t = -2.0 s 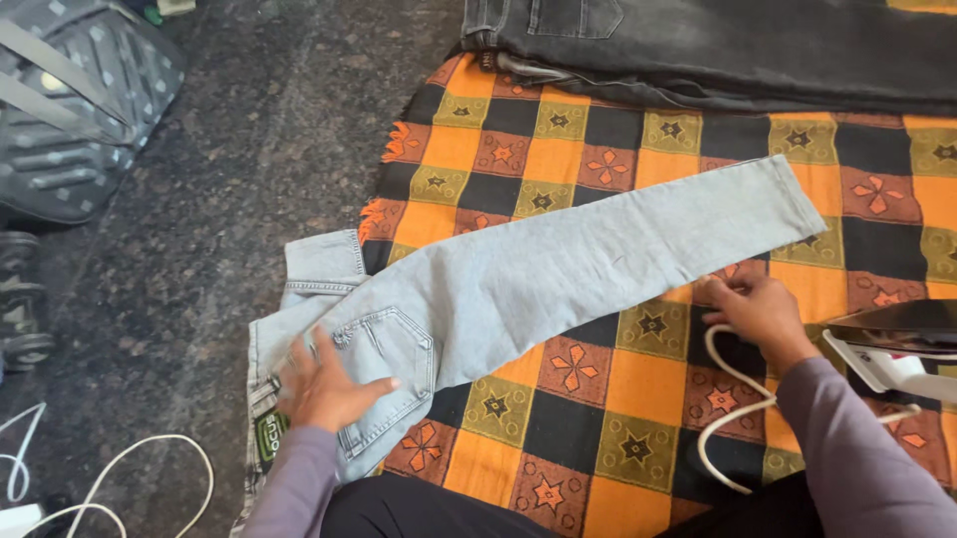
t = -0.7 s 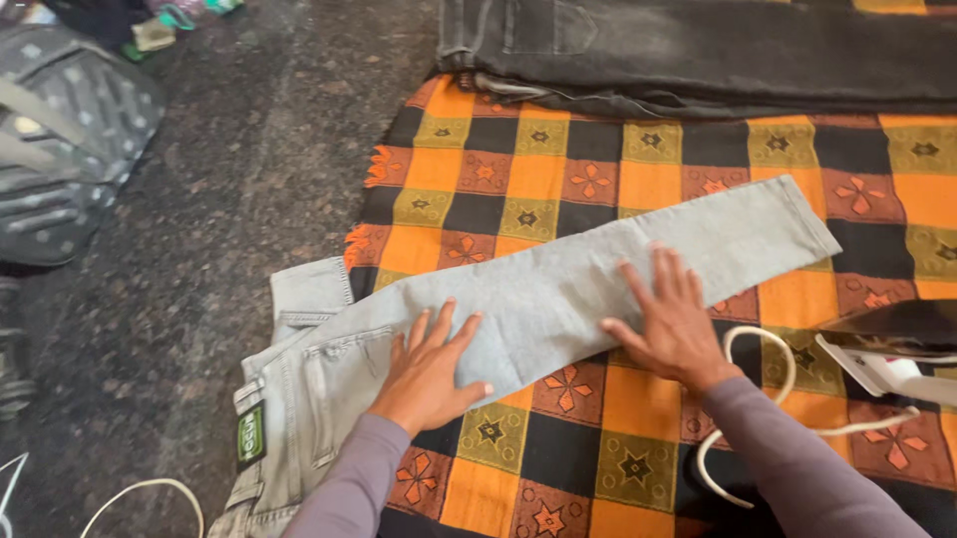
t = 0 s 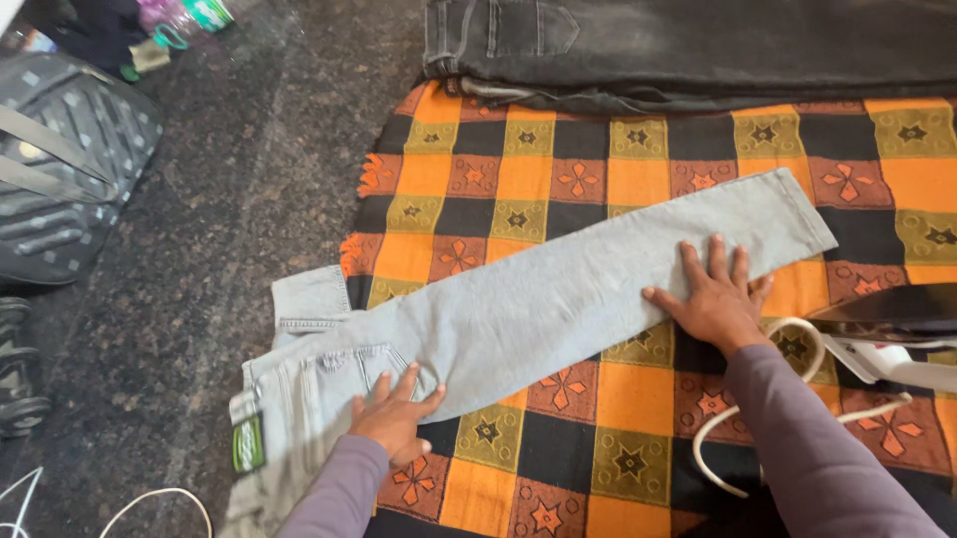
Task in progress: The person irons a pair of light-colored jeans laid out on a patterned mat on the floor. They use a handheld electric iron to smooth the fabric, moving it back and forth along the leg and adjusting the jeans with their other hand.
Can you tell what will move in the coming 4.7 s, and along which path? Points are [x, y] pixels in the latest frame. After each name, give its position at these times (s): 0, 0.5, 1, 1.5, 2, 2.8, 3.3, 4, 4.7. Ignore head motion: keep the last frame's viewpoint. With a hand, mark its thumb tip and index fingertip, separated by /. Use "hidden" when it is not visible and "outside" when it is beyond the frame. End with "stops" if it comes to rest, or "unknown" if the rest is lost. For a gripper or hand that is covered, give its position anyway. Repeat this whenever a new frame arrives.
white electric iron: [894, 338] [894, 338] [894, 338] [894, 338] [894, 338] [953, 346] [754, 267] [593, 309] [600, 321]
left hand: [423, 434]/[445, 391] [473, 396]/[446, 336] [419, 393]/[366, 326] [471, 455]/[444, 381] [464, 432]/[439, 379] [469, 429]/[445, 373] [472, 424]/[447, 373] [471, 384]/[438, 342] [497, 331]/[466, 306]
right hand: [647, 291]/[684, 241] [539, 377]/[539, 315] [627, 320]/[689, 267] [571, 350]/[611, 285] [685, 367]/[703, 344] outside [763, 272]/[776, 236] [567, 332]/[572, 276] [542, 309]/[580, 309]

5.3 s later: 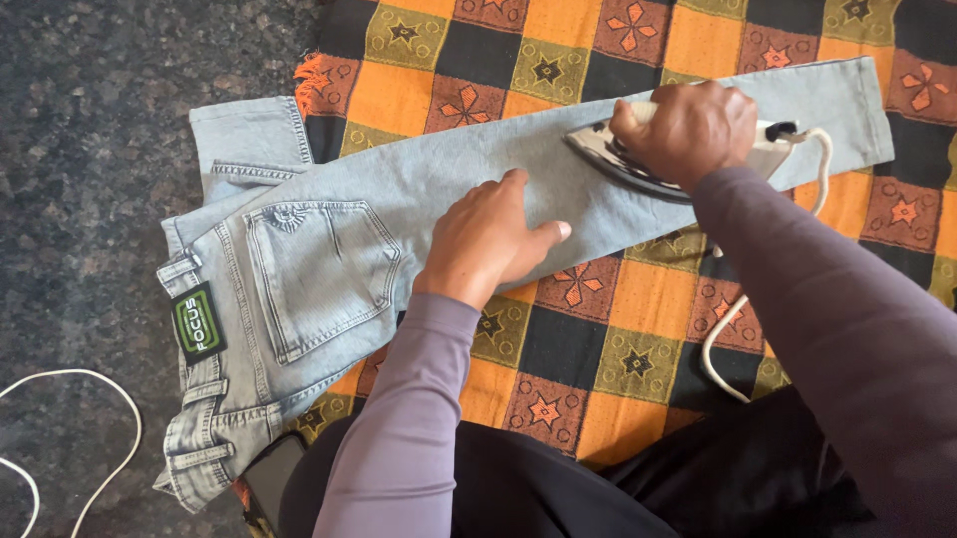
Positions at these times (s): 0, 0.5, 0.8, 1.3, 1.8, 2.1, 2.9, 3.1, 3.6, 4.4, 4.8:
white electric iron: [673, 149] [680, 137] [681, 138] [689, 155] [726, 118] [728, 126] [758, 121] [753, 128] [650, 156] [653, 159] [639, 155]
left hand: [561, 231]/[515, 178] [562, 233]/[515, 173] [560, 238]/[514, 176] [548, 258]/[506, 192] [554, 257]/[515, 189] [567, 258]/[529, 188] [559, 228]/[523, 157] [565, 234]/[512, 143] [572, 242]/[494, 139] [532, 269]/[501, 194] [514, 245]/[477, 165]
right hand: [622, 104]/[661, 116] [635, 96]/[682, 93] [626, 109]/[665, 100] [635, 131]/[674, 117] [689, 73]/[723, 68] [706, 84]/[724, 78] [715, 89]/[748, 76] [708, 106]/[731, 100] [597, 147]/[629, 128] [602, 154]/[639, 149] [590, 145]/[625, 138]

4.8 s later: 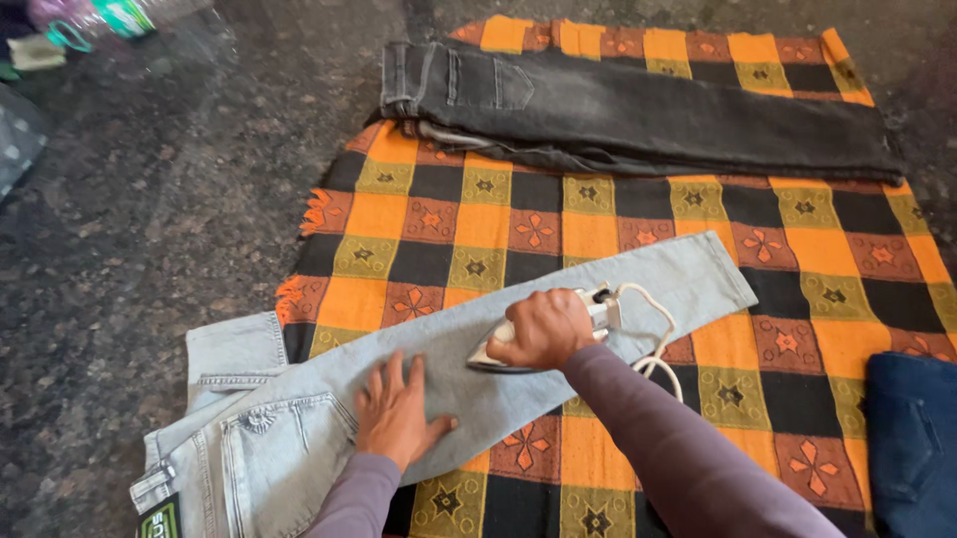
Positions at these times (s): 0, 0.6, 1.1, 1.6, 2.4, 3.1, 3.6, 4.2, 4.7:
white electric iron: [538, 335] [540, 318] [610, 316] [664, 322] [718, 298] [691, 318] [669, 312] [647, 309] [634, 317]
left hand: [453, 423]/[416, 359] [469, 437]/[417, 353] [473, 432]/[416, 352] [471, 432]/[416, 351] [467, 451]/[417, 345] stops
right hand: [493, 335]/[521, 325] [486, 299]/[521, 307] [567, 288]/[593, 286] [629, 290]/[656, 292] [705, 246]/[745, 258] [659, 306]/[679, 294] [646, 284]/[681, 288] [614, 291]/[643, 282] [605, 330]/[619, 307]

